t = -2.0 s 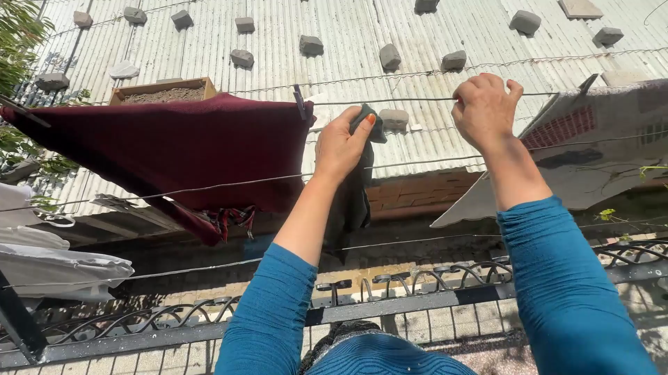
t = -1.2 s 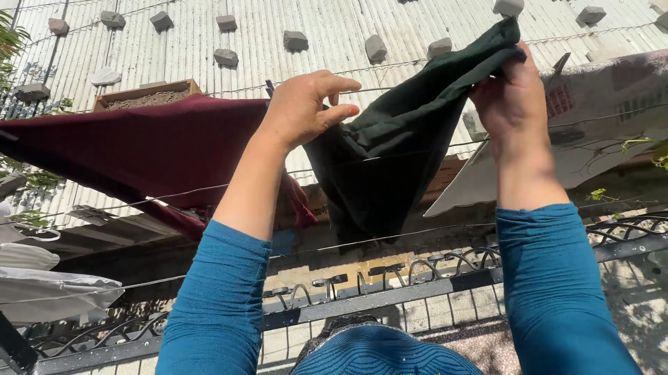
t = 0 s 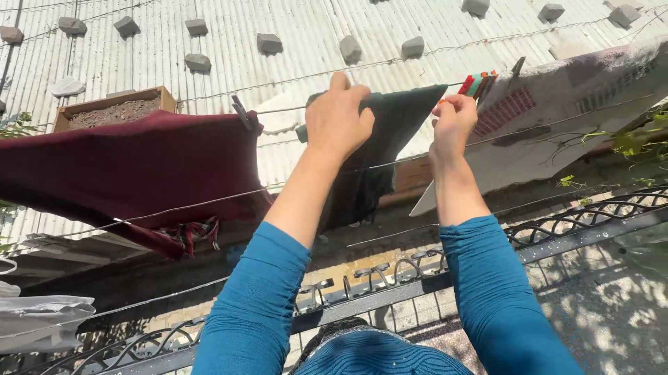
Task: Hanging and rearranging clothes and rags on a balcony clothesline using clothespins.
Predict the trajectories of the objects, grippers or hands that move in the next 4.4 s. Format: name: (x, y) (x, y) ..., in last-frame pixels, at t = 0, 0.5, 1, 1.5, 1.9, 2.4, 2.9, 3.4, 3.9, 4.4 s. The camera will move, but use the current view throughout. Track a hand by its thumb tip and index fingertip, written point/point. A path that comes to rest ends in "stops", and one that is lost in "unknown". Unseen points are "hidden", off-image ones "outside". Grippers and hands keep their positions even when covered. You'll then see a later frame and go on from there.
dark green shirt: (378, 146) (388, 149) (387, 149) (386, 152) (386, 151) (386, 158) (374, 147) (375, 147) (377, 150) (382, 144)
maroon shirt with plaid trim: (146, 177) (146, 177) (146, 177) (146, 177) (146, 177) (146, 177) (146, 177) (146, 177) (134, 177) (113, 175)
red clothespin: (464, 86) (470, 102) (471, 101) (437, 93) (430, 104) (458, 98) (488, 92) stops
purple clothespin: (241, 111) (241, 111) (241, 111) (241, 111) (241, 111) (241, 111) (241, 111) (241, 111) (261, 97) (242, 109)
left hand: (365, 113)/(367, 95) (355, 135)/(364, 103) (355, 140)/(366, 104) (350, 137)/(365, 105) (352, 140)/(367, 109) (345, 123)/(354, 99) (290, 105)/(272, 85) (262, 133)/(258, 135) (254, 127)/(248, 123) (217, 123)/(210, 125)
right hand: (443, 103)/(447, 97) (481, 107)/(471, 105) (479, 115)/(476, 113) (453, 81)/(455, 75) (429, 99)/(426, 91) (456, 102)/(452, 100) (295, 98)/(298, 85) (244, 113)/(242, 84) (266, 79)/(269, 80) (246, 95)/(247, 91)

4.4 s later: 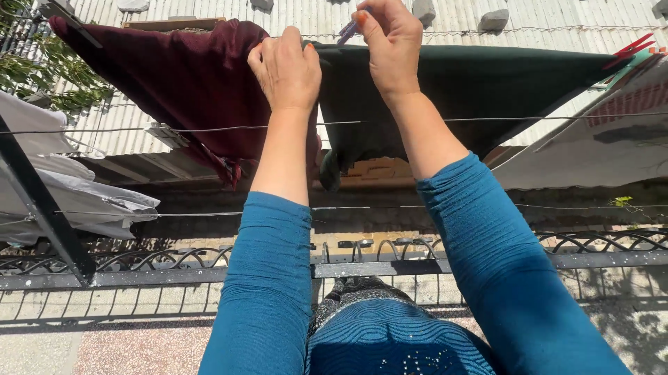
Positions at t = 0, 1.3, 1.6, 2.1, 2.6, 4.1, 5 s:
dark green shirt: (464, 104) (438, 112) (452, 107) (433, 118) stops
maroon shirt with plaid trim: (193, 89) (184, 104) (190, 91) (288, 93) stops
purple clothespin: (349, 30) (316, 60) (321, 52) stops
mint green clothespin: (631, 65) (631, 65) (631, 65) (631, 65) (631, 65) (638, 71) (625, 80)
orange clothespin: (618, 68) (618, 68) (618, 68) (618, 68) (618, 68) (653, 90) (657, 66)
left hand: (309, 47)/(301, 49) (306, 76)/(310, 54) (305, 67)/(307, 44) (535, 103)/(547, 91) (606, 101)/(609, 90) (621, 87)/(600, 103) (617, 99)/(605, 91)
right hand: (356, 15)/(357, 11) (308, 65)/(315, 64) (333, 59)/(334, 28) (616, 72)/(608, 75) (610, 90)/(598, 85) (629, 112)/(620, 116) (622, 95)/(617, 88)

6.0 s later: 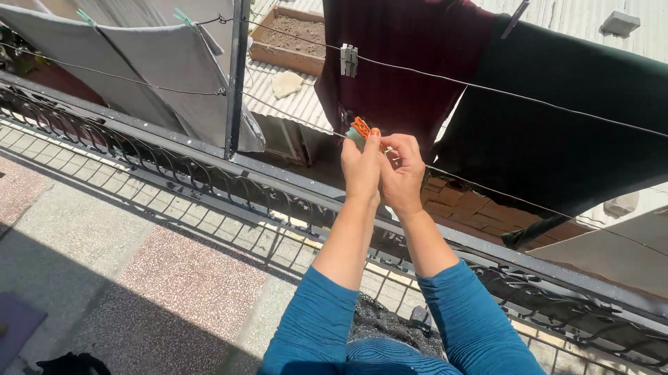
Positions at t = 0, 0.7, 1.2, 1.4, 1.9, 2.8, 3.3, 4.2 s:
mint green clothespin: (354, 135) (275, 75) (264, 26) (263, 15) outside outside outside hidden
mint green clothespin: (358, 139) (289, 84) (280, 36) (284, 31) (285, 36) (277, 54) (240, 41) (108, 52)
orange clothespin: (361, 127) (282, 67) (283, 28) (301, 29) (290, 17) outside (213, 13) (108, 34)
left hand: (374, 132)/(372, 133) (311, 85)/(306, 82) (290, 51)/(294, 42) (287, 40)/(291, 34) (293, 32)/(293, 34) (277, 54)/(283, 50) (251, 54)/(256, 49) (116, 61)/(120, 59)
right hand: (375, 152)/(379, 141) (308, 94)/(311, 84) (310, 42)/(310, 32) (329, 32)/(320, 28) (289, 30)/(295, 16) (278, 8)/(285, 2) (245, 50)/(243, 30) (115, 36)/(118, 43)

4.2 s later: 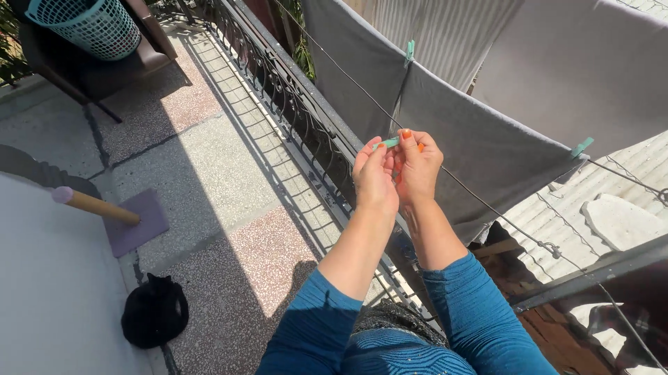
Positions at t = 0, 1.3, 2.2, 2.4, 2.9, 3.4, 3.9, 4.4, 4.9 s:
mint green clothespin: (387, 144) (289, 13) outside outside outside outside outside stops
orange clothespin: (420, 148) (287, 27) hidden hidden hidden hidden outside outside outside
bunch of pink and brown clothespins: hidden hidden (350, 54) (350, 54) (350, 54) (350, 54) (350, 54) (332, 30) (314, 5)
left hand: (382, 147)/(380, 139) (271, 7)/(280, 6) outside outside outside outside outside outside outside
right hand: (406, 131)/(400, 135) outside outside outside outside outside outside outside outside

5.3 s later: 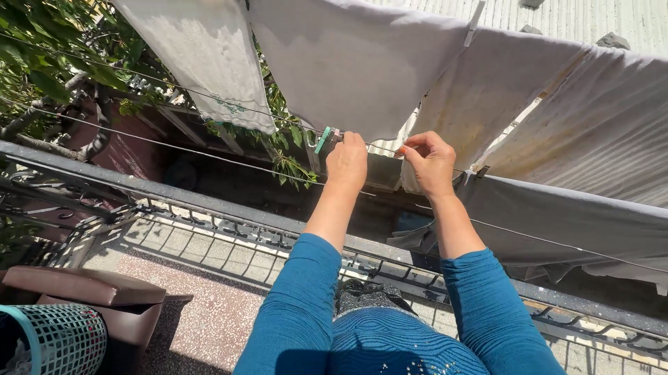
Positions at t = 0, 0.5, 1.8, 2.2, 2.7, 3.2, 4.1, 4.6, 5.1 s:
orange clothespin: (401, 152) (482, 176) stops
bunch of pink and brown clothespins: (335, 134) (322, 131) (431, 159) stops
left hand: (355, 156)/(355, 146) (330, 162)/(329, 133) (95, 325)/(90, 295) outside outside outside outside outside outside
right hand: (403, 147)/(407, 143) (369, 158)/(369, 151) (93, 301)/(101, 272) (10, 374)/(9, 358) outside outside outside outside outside

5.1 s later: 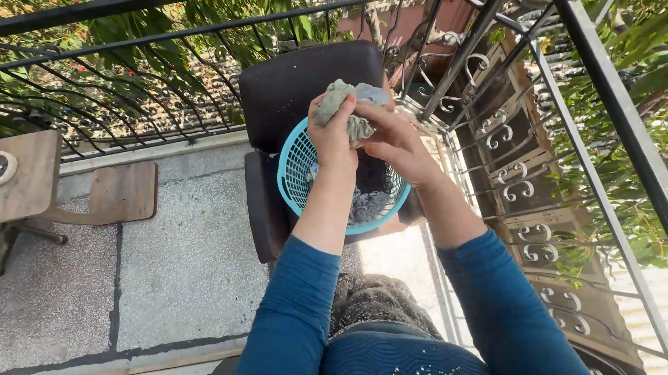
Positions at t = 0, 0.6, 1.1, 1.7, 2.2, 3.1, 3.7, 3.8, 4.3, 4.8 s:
pale green rag: (339, 108) (316, 146) (340, 137) (458, 26) (632, 157) outside outside outside outside hidden
stained blue-grey rag: (371, 96) hidden hidden (499, 74) (617, 225) outside outside outside outside hidden
grey cloth: (363, 205) (356, 192) (367, 125) (529, 15) outside outside outside outside outside outside
left hand: (350, 99)/(334, 93) (322, 158)/(310, 135) (348, 154)/(332, 107) (441, 16)/outside (599, 176)/(642, 155) outside outside outside outside outside
right hand: (369, 148)/(354, 107) (362, 211)/(349, 202) (388, 88)/(392, 81) (514, 70)/(560, 5) outside outside outside outside outside outside

